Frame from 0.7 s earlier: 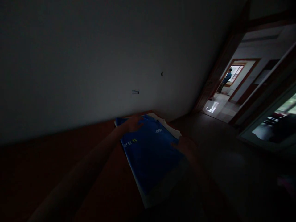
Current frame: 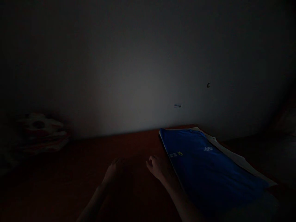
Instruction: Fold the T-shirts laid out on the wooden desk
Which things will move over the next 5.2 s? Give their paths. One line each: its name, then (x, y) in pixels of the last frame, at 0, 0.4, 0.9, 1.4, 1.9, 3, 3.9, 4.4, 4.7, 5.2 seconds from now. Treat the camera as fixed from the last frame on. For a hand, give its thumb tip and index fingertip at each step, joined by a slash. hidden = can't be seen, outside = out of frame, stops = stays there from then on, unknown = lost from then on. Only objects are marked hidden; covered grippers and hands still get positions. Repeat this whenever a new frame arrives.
blue T-shirt: (206, 168) (206, 168) (206, 168) (206, 168) (206, 168) (192, 164) (107, 178) (109, 175) (111, 174) (115, 166)
left hand: (123, 165)/(126, 163) (115, 169)/(117, 170) (117, 167)/(116, 174) (118, 171)/(117, 178) (123, 173)/(124, 169) (126, 175)/(127, 167) (118, 168)/(121, 173) (81, 165)/(82, 162) (114, 170)/(106, 158) (99, 167)/(100, 161)
right hand: (148, 161)/(149, 162) (135, 163)/(139, 168) (136, 162)/(141, 170) (137, 163)/(142, 171) (139, 172)/(141, 177) (164, 142)/(161, 143) (137, 172)/(136, 163) (157, 151)/(158, 149) (134, 173)/(136, 161) (150, 154)/(152, 153)

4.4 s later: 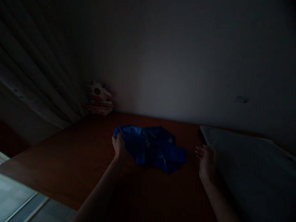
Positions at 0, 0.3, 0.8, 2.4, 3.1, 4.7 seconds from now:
blue T-shirt: (150, 148) (154, 148) (161, 142) (106, 133) (90, 147) (90, 147)
grey T-shirt: (252, 173) (252, 173) (252, 173) (252, 173) (252, 173) outside
left hand: (123, 130)/(123, 128) (148, 145)/(143, 132) (136, 137)/(137, 132) (107, 128)/(102, 122) (160, 152)/(163, 147) (158, 145)/(156, 140)
right hand: (203, 146)/(201, 144) (169, 158)/(171, 146) (194, 146)/(192, 146) (176, 150)/(180, 143) (178, 148)/(176, 146) (227, 125)/(223, 127)

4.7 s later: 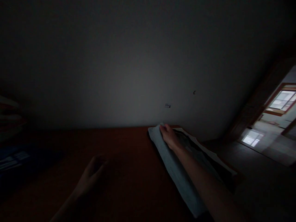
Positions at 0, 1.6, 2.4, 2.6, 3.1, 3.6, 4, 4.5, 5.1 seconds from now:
grey T-shirt: (178, 163) (100, 156) outside outside outside stops
plain black T-shirt: (203, 159) (203, 159) (203, 159) (203, 159) (203, 159) (203, 159) (194, 163) (184, 157) (116, 164)
left hand: (108, 161)/(106, 157) (95, 170)/(90, 152) outside (26, 179)/(21, 165) (104, 166)/(105, 167) (104, 165)/(103, 161) (107, 169)/(108, 170) (107, 168)/(106, 170) (94, 162)/(93, 148)
right hand: (160, 126)/(159, 128) (137, 151)/(137, 151) (133, 149)/(134, 151) (133, 149)/(134, 151) (135, 148)/(133, 151) (167, 145)/(170, 141) (178, 152)/(178, 153) (157, 136)/(155, 133) (139, 134)/(138, 132)

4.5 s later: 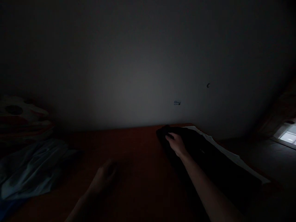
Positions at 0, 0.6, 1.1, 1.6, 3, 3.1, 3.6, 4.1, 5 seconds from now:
plain black T-shirt: (194, 160) (124, 167) (122, 167) (115, 160) (47, 164) stops
plain black T-shirt: (234, 179) (234, 179) (234, 179) (234, 179) (234, 179) (234, 179) (234, 179) (206, 162) (105, 155)
left hand: (118, 167)/(118, 168) (106, 161)/(106, 148) (124, 184)/(115, 152) (100, 173)/(101, 153) (119, 164)/(119, 161) (120, 164)/(119, 163) (122, 169)/(122, 168) (121, 169)/(124, 167) (108, 171)/(105, 146)
right hand: (165, 136)/(164, 133) (146, 135)/(146, 132) (128, 163)/(130, 158) unknown

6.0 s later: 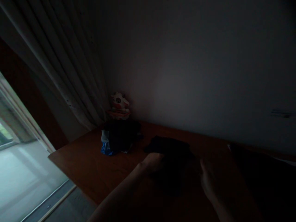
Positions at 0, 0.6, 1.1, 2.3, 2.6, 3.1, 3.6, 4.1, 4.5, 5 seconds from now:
plain black T-shirt: (170, 160) (123, 129) (125, 131) stops
black T-shirt with red lettering and white trim: (266, 182) (266, 182) (266, 182) (266, 182) (266, 182) (266, 182) (266, 182) (266, 182) outside (263, 198)
left hand: (164, 162)/(168, 159) (143, 137)/(143, 136) (161, 154)/(163, 150) (162, 153)/(162, 150) (166, 156)/(162, 147) (167, 159)/(162, 146) (166, 158)/(161, 146) (164, 156)/(164, 155) (164, 157)/(164, 157) (168, 158)/(167, 153)
right hand: (201, 159)/(198, 156) (195, 159)/(193, 160) (196, 158)/(192, 160) (204, 167)/(204, 161) (193, 165)/(205, 157) (191, 164)/(203, 157) (193, 166)/(200, 160) outside outside (237, 157)/(227, 156)

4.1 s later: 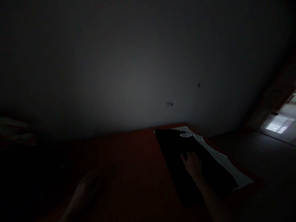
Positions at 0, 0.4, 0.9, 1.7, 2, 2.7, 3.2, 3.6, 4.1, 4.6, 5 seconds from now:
black T-shirt with red lettering and white trim: (194, 163) (192, 162) (153, 179) (139, 178) (132, 179) (109, 176) (109, 186) (89, 184) outside outside (21, 188)
left hand: (101, 178)/(103, 176) (101, 179)/(104, 176) (104, 179)/(105, 171) (85, 172)/(89, 172) (86, 175)/(84, 170) (61, 179)/(60, 183) (118, 200)/(114, 171) (96, 186)/(94, 172) (0, 175)/outside (8, 214)/(2, 188) (108, 182)/(112, 175)
right hand: (183, 154)/(185, 153) (183, 148)/(182, 151) (146, 151)/(144, 151) (150, 159)/(153, 155) (153, 162)/(153, 164) (147, 154)/(149, 155) (134, 180)/(136, 174) (142, 163)/(144, 162) (137, 168)/(142, 164) (137, 168)/(139, 166) (153, 159)/(154, 158)

